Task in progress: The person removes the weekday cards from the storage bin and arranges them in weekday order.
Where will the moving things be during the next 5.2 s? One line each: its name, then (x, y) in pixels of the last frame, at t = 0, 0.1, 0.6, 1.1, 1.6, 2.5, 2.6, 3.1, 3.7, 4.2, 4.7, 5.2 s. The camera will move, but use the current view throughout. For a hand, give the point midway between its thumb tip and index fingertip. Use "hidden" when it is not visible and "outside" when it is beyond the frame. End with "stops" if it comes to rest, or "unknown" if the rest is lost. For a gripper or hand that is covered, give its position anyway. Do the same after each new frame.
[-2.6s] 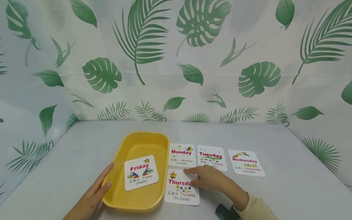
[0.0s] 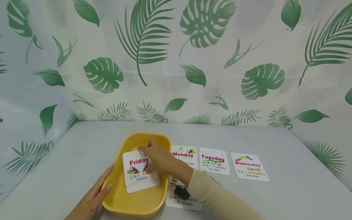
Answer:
Friday card: (140, 167) (139, 166) (137, 153) (155, 149) (198, 158) (222, 184) (223, 187) (220, 190) (221, 192) (220, 192) (222, 195) (222, 195)
right hand: (148, 158) (148, 154) (151, 144) (172, 138) (212, 147) (233, 171) (232, 174) (231, 179) (231, 182) (231, 181) (221, 161) (161, 150)

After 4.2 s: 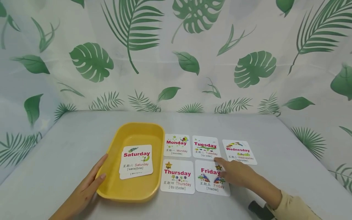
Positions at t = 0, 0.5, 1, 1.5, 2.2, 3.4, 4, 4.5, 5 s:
Friday card: (212, 177) (215, 187) stops
Saturday card: (136, 160) (136, 160) (136, 160) (136, 160) (132, 162) (239, 164) (248, 183) stops
right hand: (223, 167) (214, 149) (154, 140) (143, 152) (143, 142) (245, 146) (250, 166) (250, 168) (251, 170)

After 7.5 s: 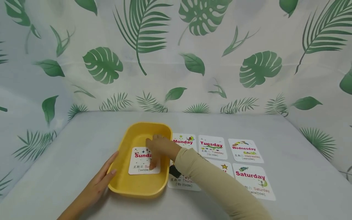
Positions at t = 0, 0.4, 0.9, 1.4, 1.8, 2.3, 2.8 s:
Sunday card: (145, 161) (143, 157) (147, 142) (196, 175) (215, 202) (221, 219) hidden
right hand: (155, 155) (155, 152) (158, 132) (204, 161) (221, 187) (227, 205) unknown

